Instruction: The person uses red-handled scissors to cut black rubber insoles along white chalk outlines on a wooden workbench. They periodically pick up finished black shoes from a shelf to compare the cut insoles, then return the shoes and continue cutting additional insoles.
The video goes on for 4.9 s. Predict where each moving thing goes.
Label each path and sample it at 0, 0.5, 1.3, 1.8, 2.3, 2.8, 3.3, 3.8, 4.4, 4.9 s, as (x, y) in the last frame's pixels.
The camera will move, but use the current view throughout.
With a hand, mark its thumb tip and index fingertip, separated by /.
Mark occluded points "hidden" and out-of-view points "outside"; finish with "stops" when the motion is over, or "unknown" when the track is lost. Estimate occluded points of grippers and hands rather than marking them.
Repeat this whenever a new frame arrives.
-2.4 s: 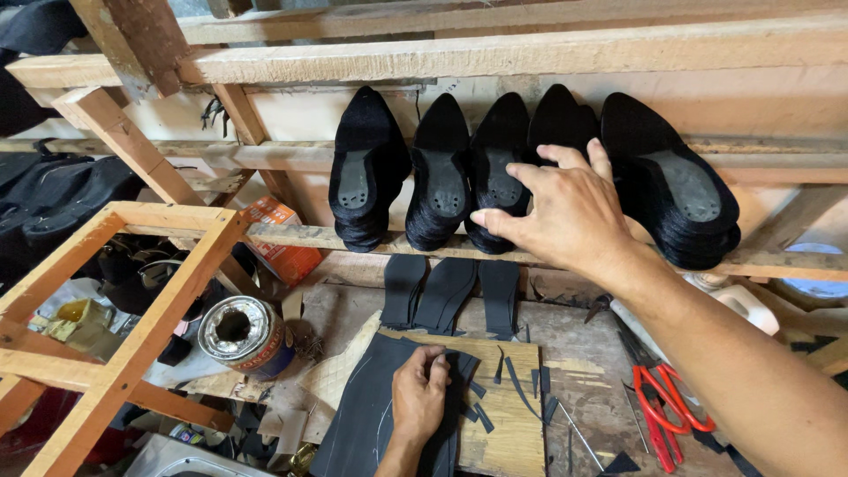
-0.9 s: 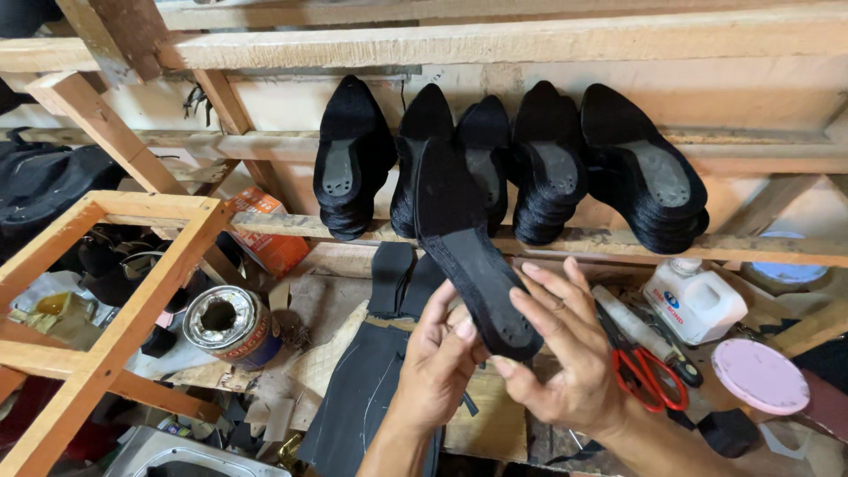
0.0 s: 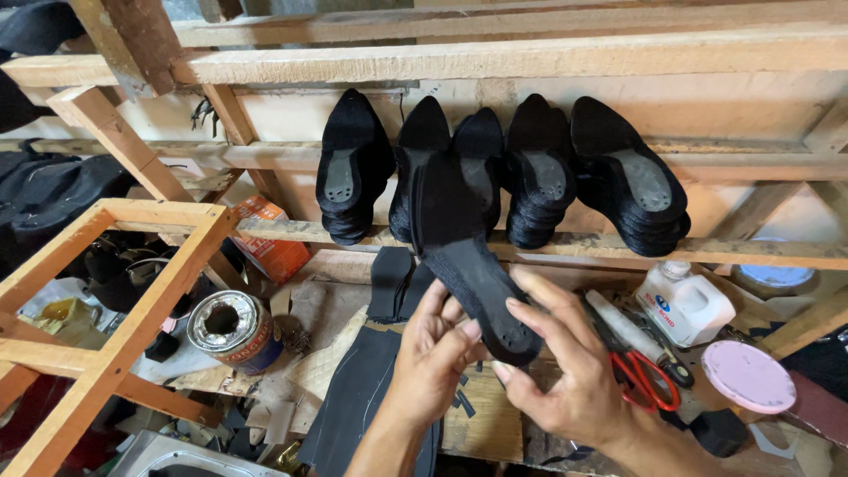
pair of black pointed insoles: (466, 258) (530, 158) (485, 152) (485, 152) (485, 152) (485, 152) (485, 152) hidden hidden hidden
pair of black pointed insoles: (423, 130) (423, 130) (409, 131) (440, 216) (440, 278) (423, 274) (416, 269) (402, 182) (401, 145) (410, 146)
left hand: (478, 326)/(469, 265) (445, 221)/(451, 171) (421, 180)/(415, 153) (465, 334)/(441, 306) (428, 347)/(436, 313) (422, 356)/(415, 313) (417, 350)/(411, 302) (381, 324)/(391, 277) (422, 390)/(426, 350) (406, 419)/(381, 379)
right hand: (502, 367)/(510, 302) (533, 221)/(550, 180) (467, 223)/(479, 199) (456, 302)/(460, 252) (474, 349)/(470, 305) (497, 362)/(511, 278) (427, 388)/(438, 320) (401, 277)/(418, 211) (355, 188)/(395, 165) (469, 353)/(472, 333)

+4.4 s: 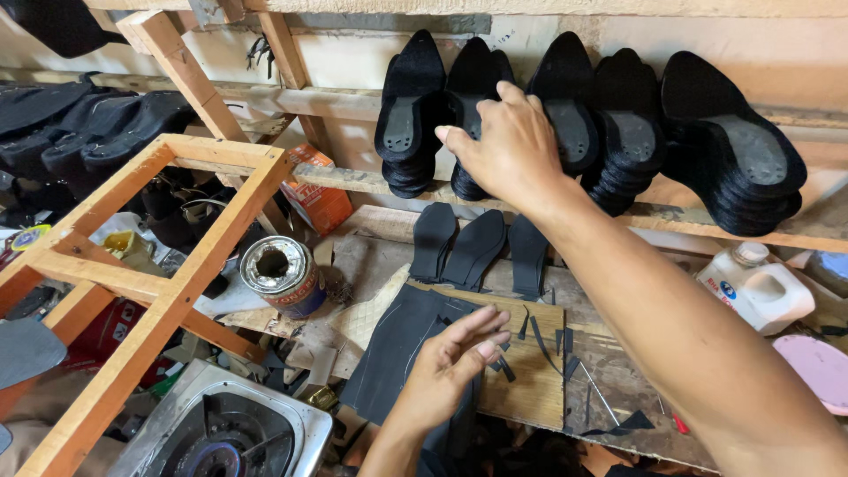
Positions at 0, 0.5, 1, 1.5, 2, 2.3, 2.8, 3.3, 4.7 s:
stack of black pointed insoles: (567, 117) (567, 117) (567, 117) (567, 117) (567, 117) (567, 117) (604, 115) (610, 99) (829, 349)
left hand: (489, 347)/(492, 309) (462, 375)/(437, 333) (491, 366)/(464, 325) (573, 260)/(524, 202) (576, 204)/(536, 177) (579, 185)/(533, 175) (619, 119)/(545, 136) (612, 119)/(570, 129) (603, 275)/(580, 221)
right hand: (440, 129)/(483, 108) (538, 317)/(540, 297) (580, 354)/(584, 342) (584, 327)/(585, 307) (579, 232)/(601, 147) (582, 236)/(605, 161) (608, 232)/(624, 154) (655, 255)/(653, 194) outside/(837, 310)

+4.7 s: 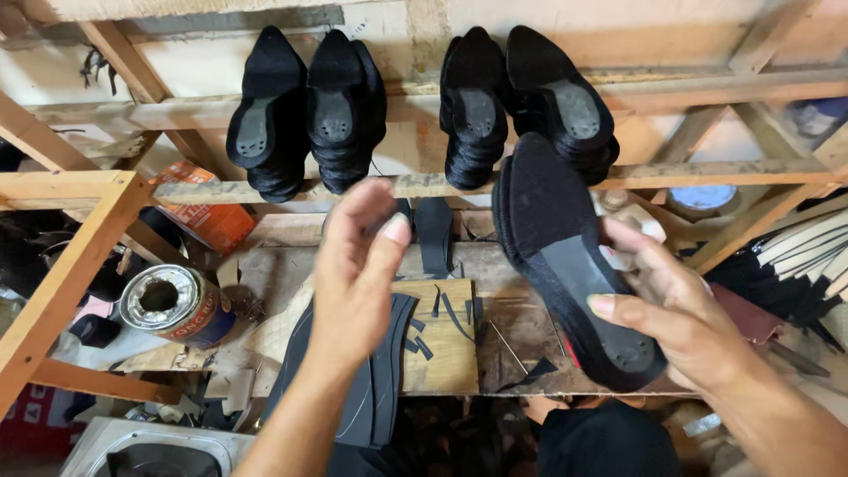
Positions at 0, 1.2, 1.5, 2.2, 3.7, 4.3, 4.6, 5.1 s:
stack of black pointed insoles: (572, 260) (455, 330) (461, 328) (513, 292) (515, 307) stops
stack of black pointed insoles: (343, 113) (343, 113) (343, 113) (343, 113) (358, 108) (358, 100) (318, 197) (265, 339)
stack of black pointed insoles: (562, 103) (562, 103) (562, 103) (562, 103) (568, 108) (623, 118) (547, 211) (351, 107)
left hand: (401, 235)/(385, 192) (397, 322)/(437, 298) (404, 325)/(447, 295) (517, 300)/(490, 280) (369, 99)/(345, 100) (363, 100)/(325, 83) (310, 249)/(282, 203) (251, 401)/(221, 343)
right hand: (605, 303)/(595, 229) (531, 363)/(533, 308) (487, 402)/(498, 342) (522, 363)/(537, 301) (581, 91)/(568, 102) (644, 124)/(627, 75) (572, 238)/(547, 172) (312, 95)/(361, 73)

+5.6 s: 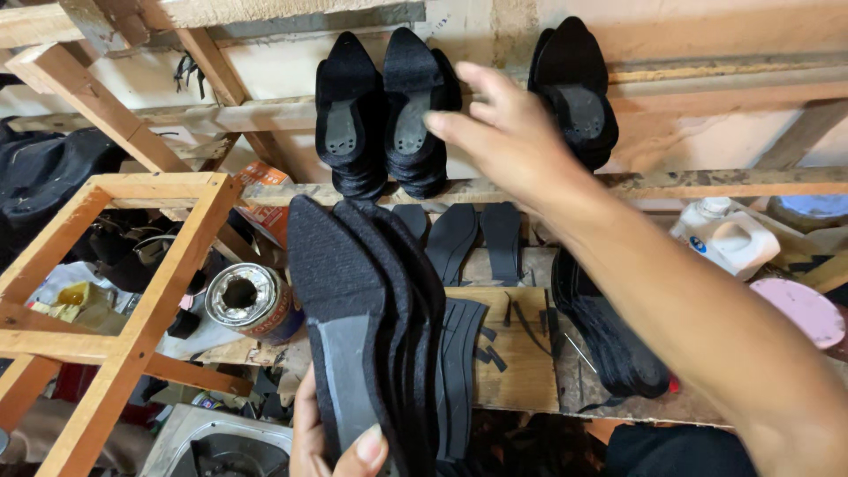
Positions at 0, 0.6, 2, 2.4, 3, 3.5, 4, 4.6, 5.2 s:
stack of black pointed insoles: (604, 331) (604, 331) (604, 331) (604, 331) (604, 331) (605, 321) (753, 344) (739, 101) (780, 101)
stack of black pointed insoles: (367, 331) (377, 348) (641, 113) (597, 105) (604, 117) stops
stack of black pointed insoles: (574, 95) (521, 119) (503, 125) stops
left hand: (372, 427)/(333, 351) (389, 451)/(345, 368) (668, 165)/(615, 125) (628, 97)/(580, 83) (518, 327)/(488, 295) (503, 314)/(474, 291) stops
right hand: (437, 122)/(464, 65) (512, 92)/(513, 90) (684, 75)/(673, 42) (632, 32)/(615, 46) (635, 318)/(649, 287) (589, 325)/(614, 272) (771, 356)/(763, 291) (705, 71)/(684, 78) (756, 65)/(722, 80)

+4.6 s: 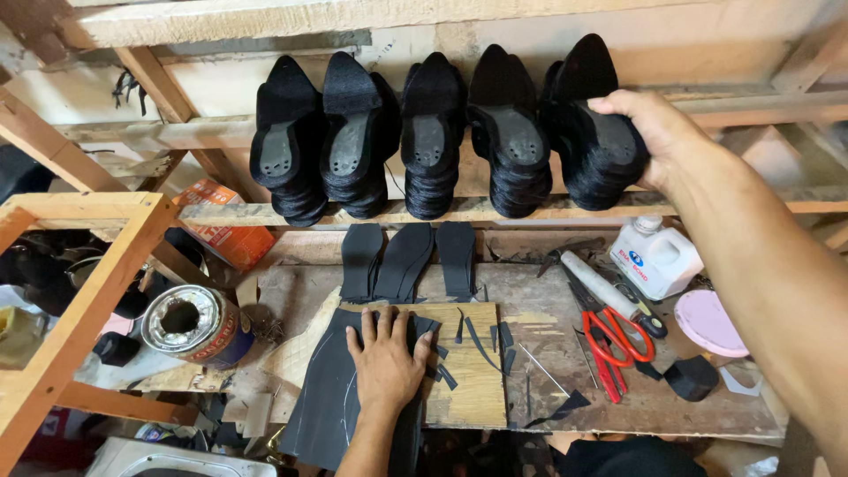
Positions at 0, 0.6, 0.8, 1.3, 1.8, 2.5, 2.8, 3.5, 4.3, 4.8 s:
stack of black pointed insoles: (591, 127) (606, 128) (679, 173) stops
red-handled scissors: (610, 329) (610, 329) (610, 329) (610, 329) (610, 329) (610, 329) (610, 329) (638, 345) (593, 384) (587, 388)
black rubber sheet with chalk outline: (339, 391) (339, 391) (339, 391) (339, 391) (339, 391) (339, 391) (339, 391) (339, 391) (442, 450) (633, 460)
left hand: (428, 332)/(401, 310) (434, 332)/(407, 311) (428, 327)/(405, 304) (473, 455)/(474, 452) outside (367, 469)/(367, 465) (390, 407)/(364, 381) (422, 391)/(379, 364) (404, 369)/(393, 361) (541, 465)/(562, 430)
right hand: (591, 98)/(577, 104) (634, 94)/(612, 106) (667, 120)/(673, 107) (720, 134)/(729, 109) (670, 310)/(670, 289) (631, 343)/(625, 331) (645, 354)/(643, 340) (679, 372)/(665, 348) (583, 414)/(596, 417) (607, 358)/(568, 388)

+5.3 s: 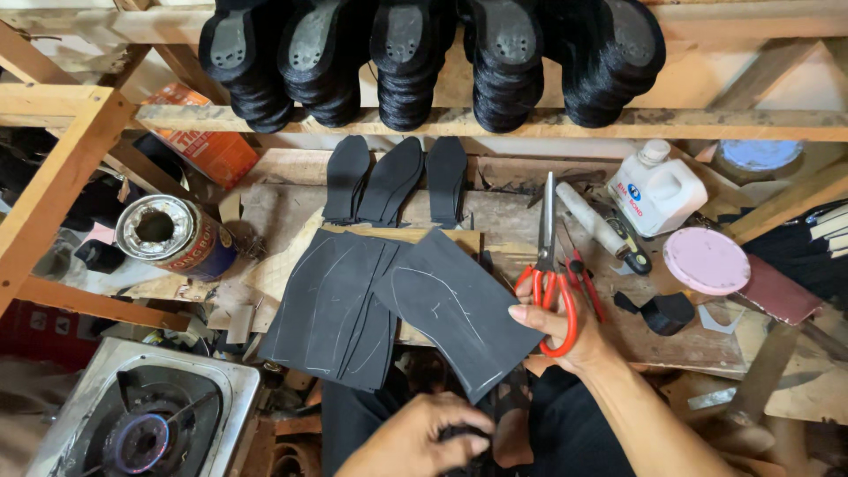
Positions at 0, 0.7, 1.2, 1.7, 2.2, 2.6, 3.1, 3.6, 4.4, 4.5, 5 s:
red-handled scissors: (547, 285) (548, 332) (510, 382) (504, 377) (507, 377) (508, 378) (510, 377) (505, 369) (504, 378) (505, 378) (508, 372)
black rubber sheet with chalk outline: (458, 313) (406, 242) (415, 241) (419, 245) (420, 247) (421, 248) (421, 247) (429, 257) (430, 263) stops
left hand: (477, 442)/(490, 425) (425, 304)/(417, 264) (434, 302)/(428, 261) (434, 305)/(427, 265) (439, 304)/(431, 267) (439, 304)/(431, 267) (440, 301)/(433, 266) (444, 303)/(427, 261) (446, 308)/(430, 270) (445, 308)/(429, 271) (428, 293)/(415, 259)
right hand: (519, 313)/(524, 294) (517, 356)/(532, 348) (495, 400)/(506, 391) (489, 398)/(500, 389) (492, 399)/(500, 389) (492, 395)/(505, 395) (494, 392)/(515, 395) (486, 384)/(502, 389) (484, 387)/(502, 393) (483, 386)/(502, 394) (487, 386)/(516, 409)

